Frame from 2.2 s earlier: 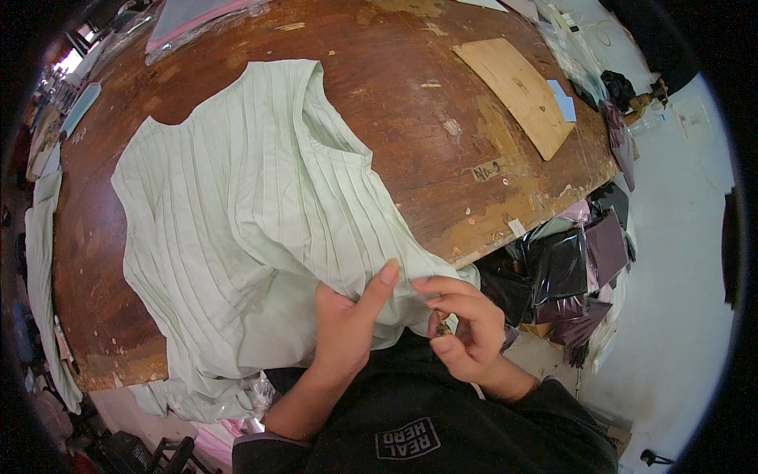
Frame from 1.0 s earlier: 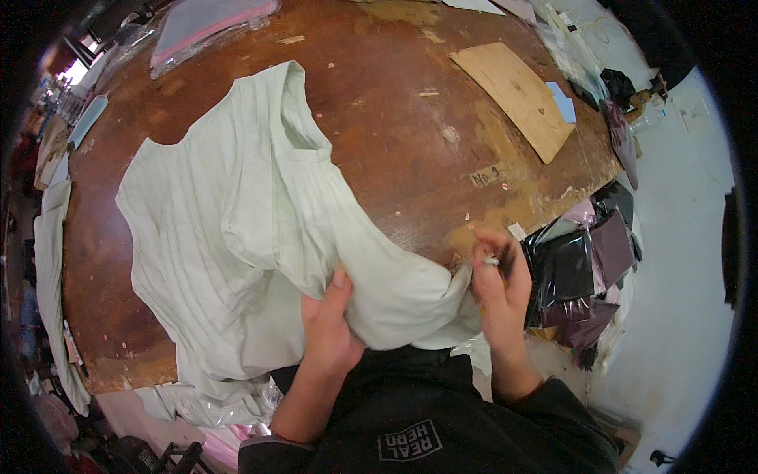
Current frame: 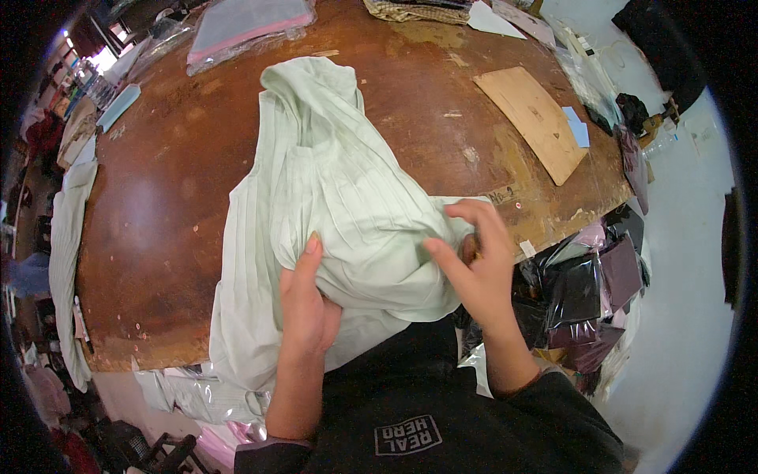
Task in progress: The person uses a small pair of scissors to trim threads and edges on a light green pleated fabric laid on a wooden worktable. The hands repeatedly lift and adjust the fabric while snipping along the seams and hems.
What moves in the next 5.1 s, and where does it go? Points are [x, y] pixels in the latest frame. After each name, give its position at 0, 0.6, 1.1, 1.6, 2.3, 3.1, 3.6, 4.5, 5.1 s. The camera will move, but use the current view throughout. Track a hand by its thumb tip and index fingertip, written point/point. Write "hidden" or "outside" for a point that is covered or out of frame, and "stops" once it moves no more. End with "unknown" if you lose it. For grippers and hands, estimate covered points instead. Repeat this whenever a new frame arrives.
yellow-handled thread snips: [470, 251] [428, 277] [400, 263] [399, 268] [412, 306] [407, 311] [409, 302] [415, 313] [417, 314]
left hand: [317, 237]/[328, 218] [348, 243]/[326, 214] [354, 250]/[330, 214] [359, 254]/[333, 218] [361, 262]/[330, 219] [366, 266]/[337, 229] [361, 258]/[334, 223] [365, 258]/[339, 226] [369, 263]/[343, 230]
right hand: [431, 244]/[447, 220] [393, 286]/[403, 250] [391, 275]/[395, 249] [392, 274]/[396, 254] [406, 288]/[389, 291] [401, 296]/[386, 298] [400, 285]/[385, 291] [408, 286]/[385, 303] [408, 284]/[393, 305]

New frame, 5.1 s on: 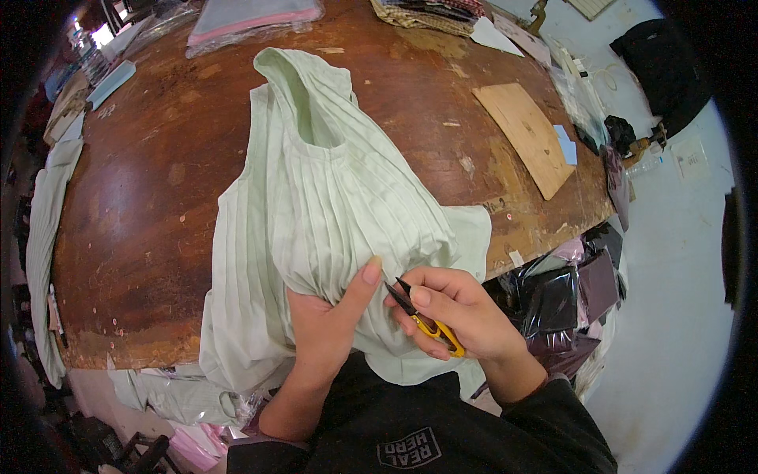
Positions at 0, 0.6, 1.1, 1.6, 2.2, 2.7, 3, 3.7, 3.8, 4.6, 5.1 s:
yellow-handled thread snips: [423, 318] [422, 315] [404, 298] [432, 305] [429, 275] [415, 276] [412, 279] [417, 279] [417, 280] [420, 316] [422, 315]
left hand: [375, 264]/[346, 229] [377, 267]/[352, 236] [380, 267]/[351, 233] [365, 263]/[336, 227] [373, 259]/[347, 224] [372, 263]/[352, 228] [377, 264]/[357, 232] [382, 267]/[364, 235] [383, 268]/[362, 235] [380, 268]/[360, 237] [382, 270]/[363, 242]
right hand: [416, 287]/[396, 308] [412, 291]/[396, 306] [401, 298]/[396, 299] [416, 322]/[423, 288] [409, 291]/[420, 258] [401, 283]/[412, 259] [399, 285]/[409, 263] [402, 286]/[414, 268] [403, 286]/[414, 268] [413, 299]/[394, 299] [413, 296]/[396, 297]

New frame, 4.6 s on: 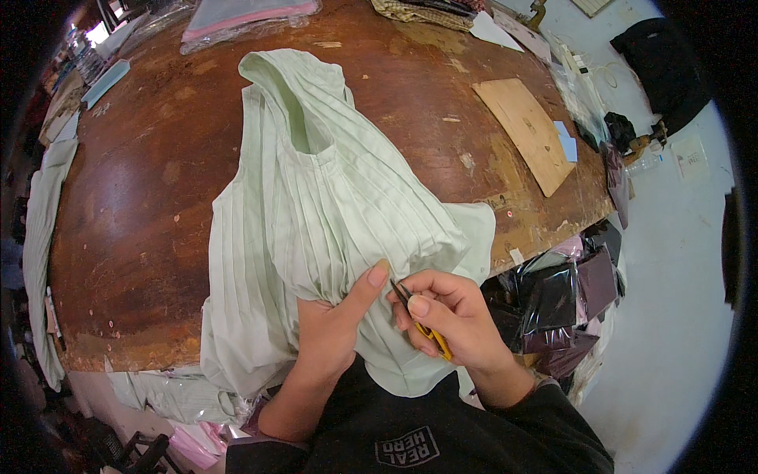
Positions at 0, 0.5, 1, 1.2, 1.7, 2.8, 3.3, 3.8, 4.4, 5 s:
yellow-handled thread snips: [420, 318] [423, 316] [421, 316] [426, 320] [430, 296] [417, 280] [433, 322] [433, 315] stops
right hand: [413, 300]/[394, 300] [413, 298]/[396, 298] [414, 314]/[404, 304] [397, 329]/[409, 292] [412, 314]/[426, 281] [409, 286]/[423, 265] [419, 310]/[405, 302] [426, 294]/[405, 301] [420, 293]/[409, 301] [427, 309]/[416, 299]

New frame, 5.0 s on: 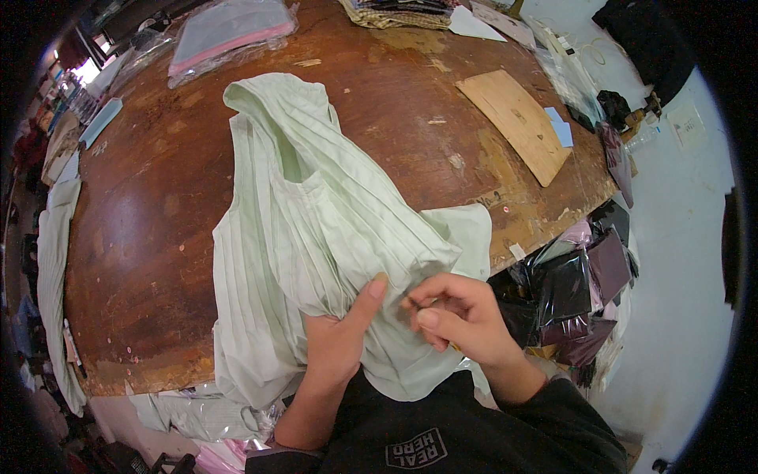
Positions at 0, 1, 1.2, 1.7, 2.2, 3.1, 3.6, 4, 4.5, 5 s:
yellow-handled thread snips: [428, 318] [422, 288] [422, 286] [416, 290] [420, 290] [423, 318] [422, 318] [422, 319] [407, 334] [429, 278]
left hand: [379, 283]/[353, 251] [381, 273]/[359, 240] [381, 273]/[361, 242] [378, 272]/[365, 246] [387, 274]/[373, 246] [382, 280]/[362, 248] unknown
right hand: [420, 315]/[410, 306] [407, 304]/[419, 274] [410, 295]/[419, 272] [404, 296]/[414, 278] [405, 296]/[416, 278] [413, 298]/[398, 306] unknown

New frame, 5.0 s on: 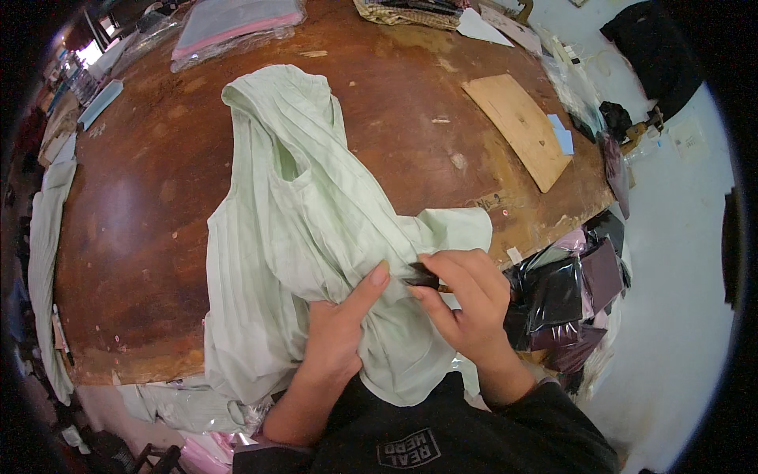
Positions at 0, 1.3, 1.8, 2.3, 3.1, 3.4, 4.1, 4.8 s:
yellow-handled thread snips: [429, 277] [423, 286] [416, 290] [419, 289] [433, 326] [434, 321] [435, 320] [404, 345]
left hand: [386, 271]/[370, 241] [387, 274]/[375, 245] [390, 278]/[372, 247] [390, 279]/[369, 246] [386, 280]/[367, 249] [387, 284]/[374, 256] [390, 283]/[368, 248] [390, 278]/[379, 254]
right hand: [417, 288]/[431, 260] [411, 294]/[417, 271] [416, 297]/[421, 276] [415, 297]/[422, 276] [425, 318]/[405, 310] [426, 305]/[405, 305] [421, 308]/[408, 303] [391, 358]/[390, 326]

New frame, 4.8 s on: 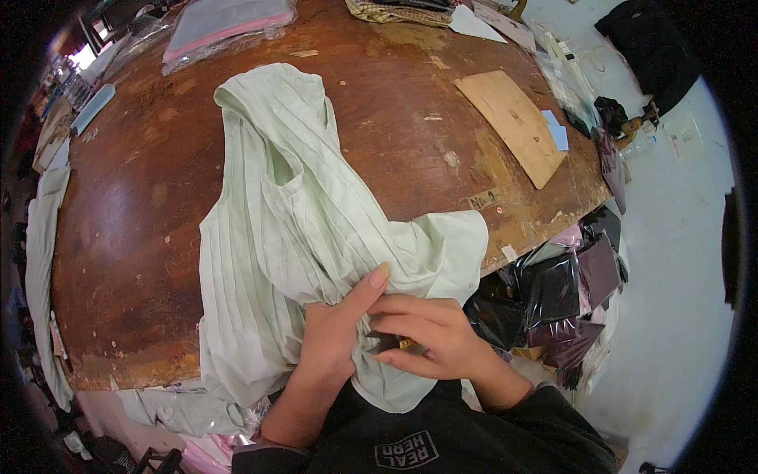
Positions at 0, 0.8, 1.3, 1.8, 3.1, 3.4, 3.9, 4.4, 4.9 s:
yellow-handled thread snips: [397, 342] [424, 276] [422, 278] [433, 279] [432, 309] [450, 297] [429, 298] [420, 294] [419, 293]
left hand: [380, 276]/[369, 251] [380, 266]/[367, 240] [380, 267]/[365, 239] [380, 271]/[363, 241] [370, 270]/[350, 239] [371, 271]/[349, 237] [373, 274]/[351, 241] [378, 279]/[354, 244] [380, 278]/[357, 242]
right hand: [384, 357]/[381, 324] [416, 287]/[422, 260] [417, 288]/[421, 264] [421, 288]/[431, 263] [414, 321]/[422, 283] [423, 302]/[437, 269] [408, 305]/[418, 277] [406, 299]/[415, 280] [402, 297]/[413, 283]

